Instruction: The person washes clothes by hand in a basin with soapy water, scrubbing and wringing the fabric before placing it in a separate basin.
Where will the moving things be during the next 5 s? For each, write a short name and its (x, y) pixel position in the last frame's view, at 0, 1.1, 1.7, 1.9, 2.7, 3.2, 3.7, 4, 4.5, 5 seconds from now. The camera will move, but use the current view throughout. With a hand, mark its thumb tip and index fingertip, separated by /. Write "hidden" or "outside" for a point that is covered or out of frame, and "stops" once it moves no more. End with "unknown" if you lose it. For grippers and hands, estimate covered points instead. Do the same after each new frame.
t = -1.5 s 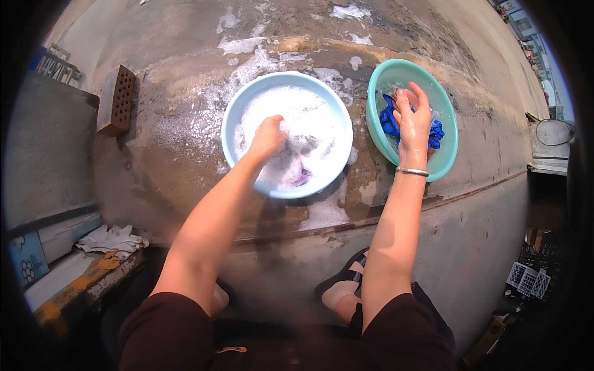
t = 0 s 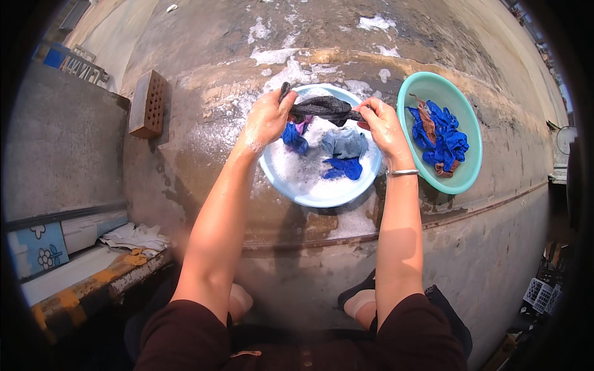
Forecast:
dark gray cloth with orange trim: (323, 109) (291, 100) (288, 100) (295, 103) (328, 132) (310, 130) (289, 129) (314, 130) (296, 133) (321, 129)
left hand: (294, 94)/(293, 100) (309, 78)/(310, 86) (311, 72)/(310, 77) (318, 85)/(317, 89) (304, 124)/(301, 107) (303, 176)/(299, 175) (284, 102)/(310, 110) (296, 121)/(315, 119) (291, 113)/(308, 112) (300, 115)/(310, 121)
right hand: (359, 111)/(357, 109) (337, 129)/(341, 121) (286, 157)/(283, 155) (294, 162)/(295, 162) (339, 109)/(342, 100) (319, 132)/(321, 128) (267, 140)/(277, 130) (316, 112)/(325, 105) (294, 125)/(290, 112) (348, 102)/(329, 116)

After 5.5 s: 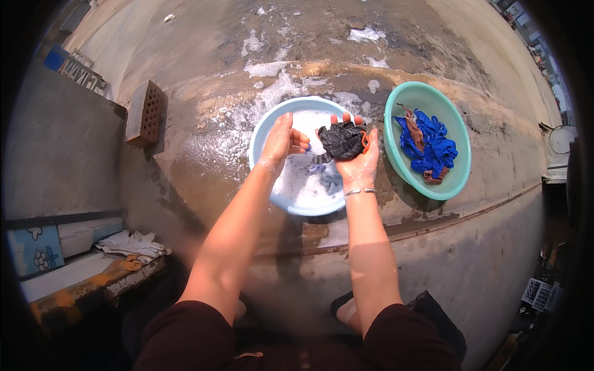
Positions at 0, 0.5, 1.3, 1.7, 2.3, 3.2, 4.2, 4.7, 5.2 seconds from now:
dark gray cloth with orange trim: (342, 141) (407, 135) (400, 135) stops
royal blue cloth: (328, 152) (328, 152) (328, 152) (328, 152) (328, 152) (328, 152) (312, 113) (350, 116) (344, 130)
light blue-gray cloth: (329, 181) (329, 181) hidden hidden hidden (338, 134) (332, 132) (350, 140) hidden
navy blue cloth: hidden hidden hidden (285, 145) (285, 132) (287, 118) (298, 125) (305, 132) (320, 153)
purple cloth: hidden hidden hidden hidden (301, 136) (282, 154) stops
left hand: (290, 115)/(295, 119) (294, 140)/(296, 140) (285, 144)/(277, 148) (281, 139)/(293, 140) (287, 126)/(296, 130) (277, 113)/(290, 105) (297, 102)/(294, 91) (304, 113)/(309, 115) (308, 169)/(311, 163)
right hand: (376, 130)/(358, 120) (446, 147)/(423, 114) (312, 159)/(325, 136) (267, 154)/(276, 148) (344, 132)/(347, 131) (343, 107)/(341, 112) (340, 103)/(333, 93) (381, 94)/(373, 95) (358, 88)/(354, 83)

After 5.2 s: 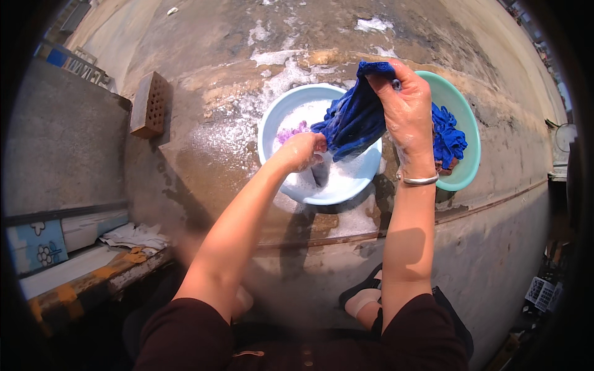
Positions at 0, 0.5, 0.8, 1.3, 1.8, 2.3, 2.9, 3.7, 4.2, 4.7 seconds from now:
royal blue cloth: (357, 113) (364, 130) (353, 142) (335, 130) (361, 135) (366, 130) (348, 154) (330, 167) (320, 148) (306, 121)
light gray cloth: (320, 169) (312, 126) (309, 121) (310, 124) (342, 127) (345, 136) hidden hidden hidden (286, 124)
purple cloth: (291, 134) (291, 134) (291, 134) (291, 134) (291, 134) (306, 143) (321, 125) (311, 128) hidden hidden
left hand: (318, 157)/(320, 152) (305, 118)/(314, 111) (299, 119)/(311, 96) (306, 106)/(310, 95) (304, 111)/(304, 97) (300, 150)/(298, 138) (299, 93)/(313, 98) (323, 172)/(316, 138) (310, 149)/(305, 149) (276, 104)/(304, 104)
right hand: (371, 71)/(366, 67) (367, 101)/(372, 98) (348, 125)/(345, 112) (325, 117)/(328, 110) (358, 105)/(361, 105) (355, 111)/(365, 101) (333, 134)/(330, 120) (332, 138)/(336, 133) (318, 136)/(322, 133) (265, 152)/(274, 156)

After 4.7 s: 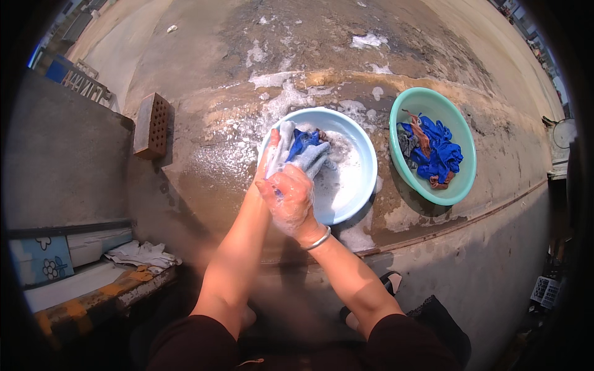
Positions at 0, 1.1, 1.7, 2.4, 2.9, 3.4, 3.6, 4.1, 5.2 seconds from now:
royal blue cloth: (301, 145) (328, 155) (279, 187) (301, 171) (314, 172) (298, 172) (315, 175) (317, 154) (277, 179)
light blue-gray cloth: (314, 159) hidden (326, 179) hidden hidden hidden hidden hidden hidden
light gray cloth: (281, 150) (310, 157) (302, 156) (292, 156) (300, 157) (308, 158) (311, 158) hidden hidden
purple cloth: hidden (295, 191) (291, 145) (300, 140) (293, 151) (301, 150) (294, 150) hidden hidden
left hand: (271, 130)/(298, 128) (307, 143)/(318, 144) (272, 137)/(299, 148) (286, 134)/(304, 137) (292, 153)/(298, 155) (287, 147)/(293, 150) (295, 147)/(302, 151) (301, 178)/(308, 158) (289, 145)/(302, 140)
right hand: (262, 179)/(270, 183) (353, 143)/(327, 126) (276, 188)/(280, 179) (297, 161)/(303, 161) (304, 149)/(306, 155) (295, 158)/(298, 164) (328, 140)/(323, 146) (316, 156)/(320, 158) (273, 167)/(280, 161)

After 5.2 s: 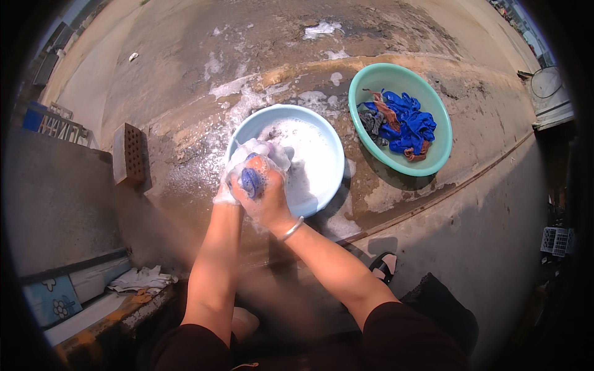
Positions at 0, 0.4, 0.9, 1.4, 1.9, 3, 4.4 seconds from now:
royal blue cloth: (251, 181) (263, 167) (284, 163) (261, 170) (290, 143) (267, 173) (284, 156)
left hand: (258, 146)/(270, 139) (260, 148)/(267, 143) (269, 150)/(272, 152) (284, 182)/(284, 163) (277, 160)/(270, 152) (264, 162)/(266, 155) (263, 150)/(273, 147)
right hand: (242, 170)/(249, 163) (260, 155)/(269, 147) (292, 132)/(293, 140) (288, 164)/(293, 160) (286, 153)/(297, 141) (278, 154)/(288, 149) (283, 139)/(284, 140)

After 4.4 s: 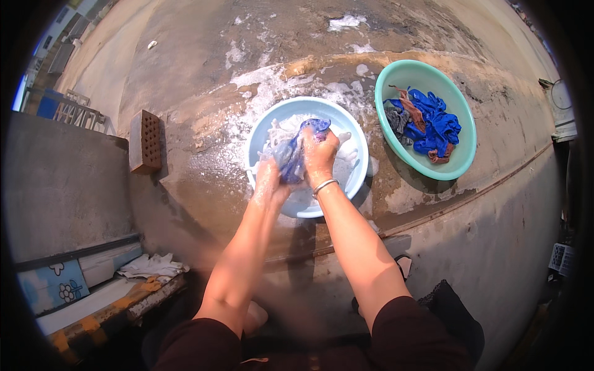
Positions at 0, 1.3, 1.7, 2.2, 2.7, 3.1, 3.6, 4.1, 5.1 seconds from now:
royal blue cloth: (297, 150) (292, 152) (278, 157) (257, 164) (296, 139) (279, 152) (331, 146) (316, 151) (313, 155)
light blue-gray cloth: hidden hidden hidden (299, 173) (306, 171) (312, 169) (282, 138) (277, 143) (291, 129)
purple cloth: hidden hidden hidden hidden hidden hidden (344, 156) (332, 171) (335, 157)
left hand: (274, 144)/(285, 141) (299, 181)/(289, 143) (304, 178)/(299, 170) (254, 138)/(270, 143) (271, 141)/(284, 145) (267, 140)/(281, 145) (265, 133)/(256, 133) (263, 116)/(267, 121) (263, 125)/(254, 123)
right hand: (296, 133)/(297, 133) (305, 142)/(312, 138) (306, 157)/(309, 155) (250, 169)/(253, 160) (281, 141)/(286, 149) (273, 149)/(283, 156) (357, 111)/(341, 122) (306, 138)/(302, 125) (321, 118)/(317, 112)

